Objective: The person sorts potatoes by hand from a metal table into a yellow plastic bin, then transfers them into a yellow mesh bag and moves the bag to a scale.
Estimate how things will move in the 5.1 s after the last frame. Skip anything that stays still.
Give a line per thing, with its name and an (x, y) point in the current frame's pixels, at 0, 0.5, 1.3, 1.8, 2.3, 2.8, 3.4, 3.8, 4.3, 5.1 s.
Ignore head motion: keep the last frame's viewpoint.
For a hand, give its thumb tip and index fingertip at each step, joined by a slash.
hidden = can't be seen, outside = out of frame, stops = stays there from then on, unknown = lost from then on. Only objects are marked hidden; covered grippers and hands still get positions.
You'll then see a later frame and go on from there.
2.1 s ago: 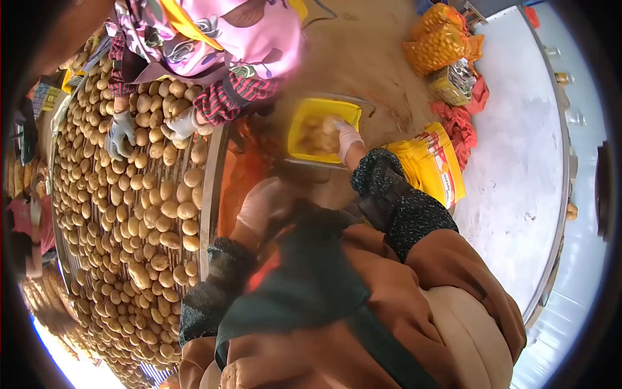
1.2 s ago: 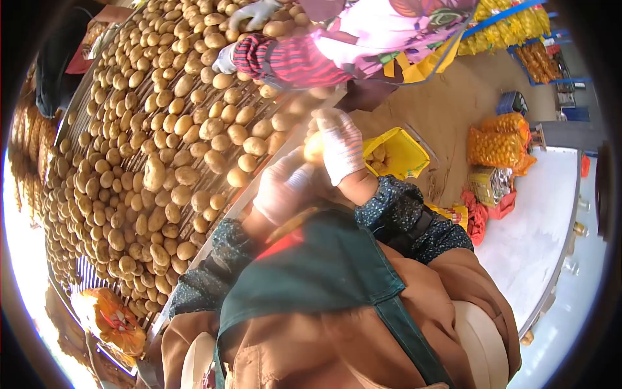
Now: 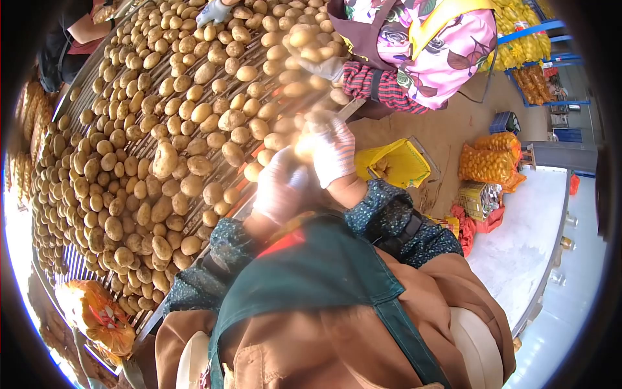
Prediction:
round potato: (305, 148) (313, 151) (399, 185) hidden hidden hidden hidden hidden hidden hidden
large oblong potato: hidden hidden hidden hidden hidden hidden hidden (198, 142) (221, 156) (196, 201)
left hand: (299, 167)/(300, 152) (298, 164)/(302, 155) (313, 192)/(308, 171) (305, 194)/(301, 178) (295, 190)/(291, 181) (184, 203)/(170, 195) (166, 229)/(146, 219) (127, 188)/(136, 169) (147, 188)/(139, 179) (172, 208)/(156, 190)
right hand: (313, 117)/(310, 120) (326, 116)/(315, 122) (402, 173)/(402, 177) (413, 161)/(411, 168) (397, 177)/(396, 179) (288, 153)/(288, 148) (168, 173)/(151, 164) (189, 124)/(186, 132) (210, 133)/(210, 142) (174, 184)/(178, 191)

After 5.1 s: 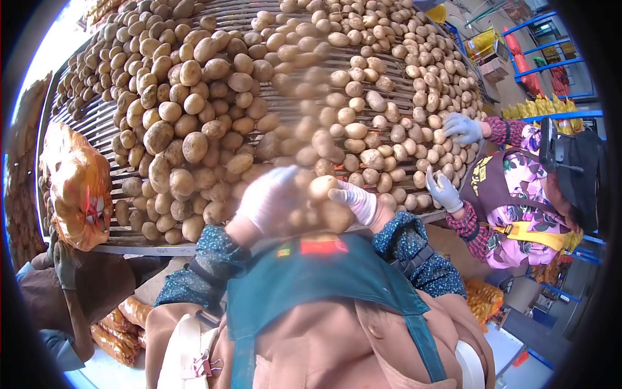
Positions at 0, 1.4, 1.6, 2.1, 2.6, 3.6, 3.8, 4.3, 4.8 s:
yellow mesh potato bag: (390, 254) (390, 254) (390, 254) (390, 254) (390, 254) (390, 254) (390, 254) (386, 228) (392, 230)
metal bag stand: (411, 266) (411, 266) (411, 266) (411, 266) (411, 266) (411, 266) (400, 237) (403, 238) (404, 242)
large oblong potato: (336, 215) (386, 224) (394, 227) (401, 245) hidden hidden hidden hidden hidden
oval potato: (324, 189) (391, 201) (404, 211) (412, 240) hidden hidden hidden hidden hidden
brown potato: hidden hidden hidden (343, 144) (414, 239) hidden hidden hidden hidden
left hand: (295, 196)/(295, 168) (324, 163)/(339, 134) (308, 149)/(322, 118) (347, 157)/(354, 124) (413, 248)/(418, 228) (386, 220)/(389, 206) (372, 212)/(381, 193) (363, 211)/(373, 190) (363, 211)/(376, 186)
right hand: (334, 187)/(314, 189) (400, 205)/(383, 202) (411, 214)/(396, 212) (418, 241)/(411, 240) (408, 242)/(410, 243) (400, 264)/(400, 262) (393, 265)/(395, 263) (393, 267)/(397, 263) (414, 268)/(407, 268)

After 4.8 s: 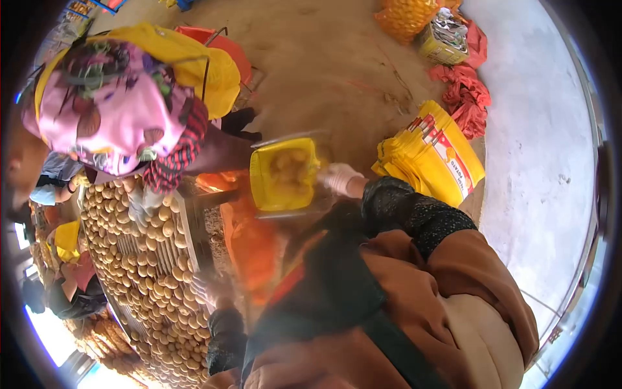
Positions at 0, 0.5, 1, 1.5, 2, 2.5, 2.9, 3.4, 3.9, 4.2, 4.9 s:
yellow mesh potato bag: (286, 175) (287, 179) (287, 179) (293, 174) (296, 183) (293, 185) (303, 177) (311, 170) (310, 175) (311, 175) (327, 175)
metal bag stand: (290, 176) (289, 178) (294, 180) (296, 174) (297, 166) (296, 173) (296, 172) (289, 170) stops
left hand: (221, 276)/(192, 274) (226, 275)/(192, 274) (232, 242)/(197, 240) (268, 169)/(264, 174) (261, 182)/(260, 184) (260, 185)/(259, 186) (270, 183)/(270, 181) (286, 195)/(284, 194) (280, 192)/(280, 188) (278, 192)/(277, 185) (312, 209)/(311, 206)
right hand: (318, 179)/(325, 181) (323, 144)/(322, 137) (330, 144)/(326, 137) (323, 115)/(323, 113) (336, 200)/(328, 195) (314, 216)/(316, 218) (315, 208)/(318, 215) (330, 143)/(331, 150) (341, 180)/(342, 179) (347, 178)/(346, 178) (371, 151)/(372, 153)

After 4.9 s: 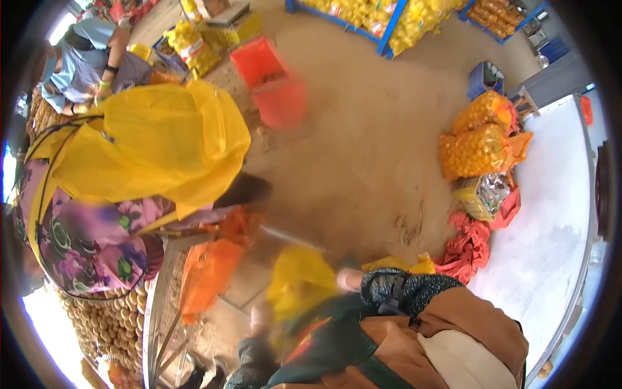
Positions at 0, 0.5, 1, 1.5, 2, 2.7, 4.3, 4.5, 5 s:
yellow mesh potato bag: (300, 282) (325, 260) (387, 224) (403, 113) (361, 34) (290, 4) (245, 6) (239, 3) (236, 7)
left hand: (270, 309)/(271, 305) (307, 301)/(300, 297) (372, 249)/(366, 249) (383, 109)/(381, 111) (349, 31)/(346, 34) (284, 17)/(284, 18) (237, 10)/(239, 10) (230, 5)/(231, 7) (226, 10)/(224, 15)
right hand: (347, 289)/(347, 289) (370, 269)/(372, 268) (425, 228)/(424, 227) (424, 112)/(426, 118) (397, 42)/(398, 47) outside outside outside outside

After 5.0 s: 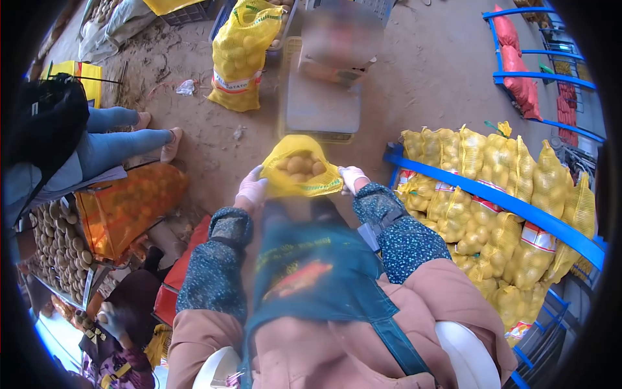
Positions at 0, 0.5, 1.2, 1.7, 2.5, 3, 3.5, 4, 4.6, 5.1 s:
yellow mesh potato bag: (299, 167) (293, 184) (293, 184) (293, 184) (293, 184) (293, 184) (293, 184) hidden hidden hidden
left hand: (266, 179)/(262, 166) (241, 258)/(236, 252) (300, 341)/(302, 338) (266, 357)/(264, 353) (271, 367)/(272, 364) (221, 384)/(220, 381) (197, 381)/(196, 378) (169, 369)/(167, 366) (155, 368)/(155, 363) (121, 350)/(119, 346)
right hand: (339, 167)/(339, 175) (374, 213)/(375, 210) (316, 240)/(320, 233) (253, 337)/(251, 329) (209, 388)/(208, 383) outside/(196, 384) (178, 387)/(177, 383) (156, 380)/(155, 375) (138, 380)/(136, 374) (117, 365)/(118, 361)

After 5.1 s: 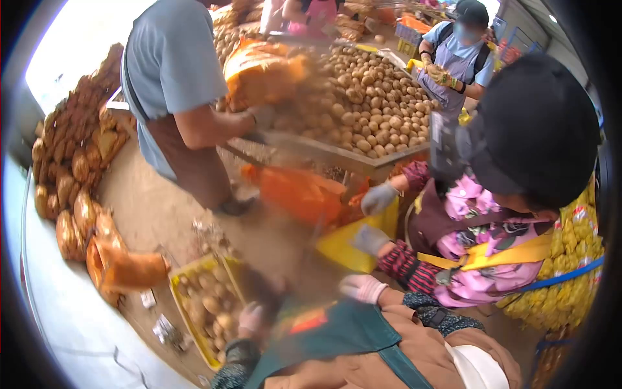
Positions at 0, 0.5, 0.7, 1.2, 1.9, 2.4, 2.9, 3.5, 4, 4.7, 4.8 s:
left hand: (263, 312)/(262, 307) (228, 254)/(228, 247) (238, 259)/(239, 248) (268, 201)/(270, 194) (264, 169)/(270, 164) (264, 171)/(270, 168) (259, 157)/(263, 156) (267, 158)/(271, 155) (264, 143)/(268, 140) (287, 119)/(285, 109) (290, 123)/(287, 113)
right hand: (342, 291)/(341, 287) (301, 259)/(307, 257) (309, 249)/(313, 246) (325, 228)/(329, 228) (302, 211)/(309, 221) (285, 120)/(299, 115) (294, 94)/(300, 87) (308, 69)/(313, 60) (277, 78)/(281, 62) (312, 192)/(317, 189) (311, 179)/(316, 176)

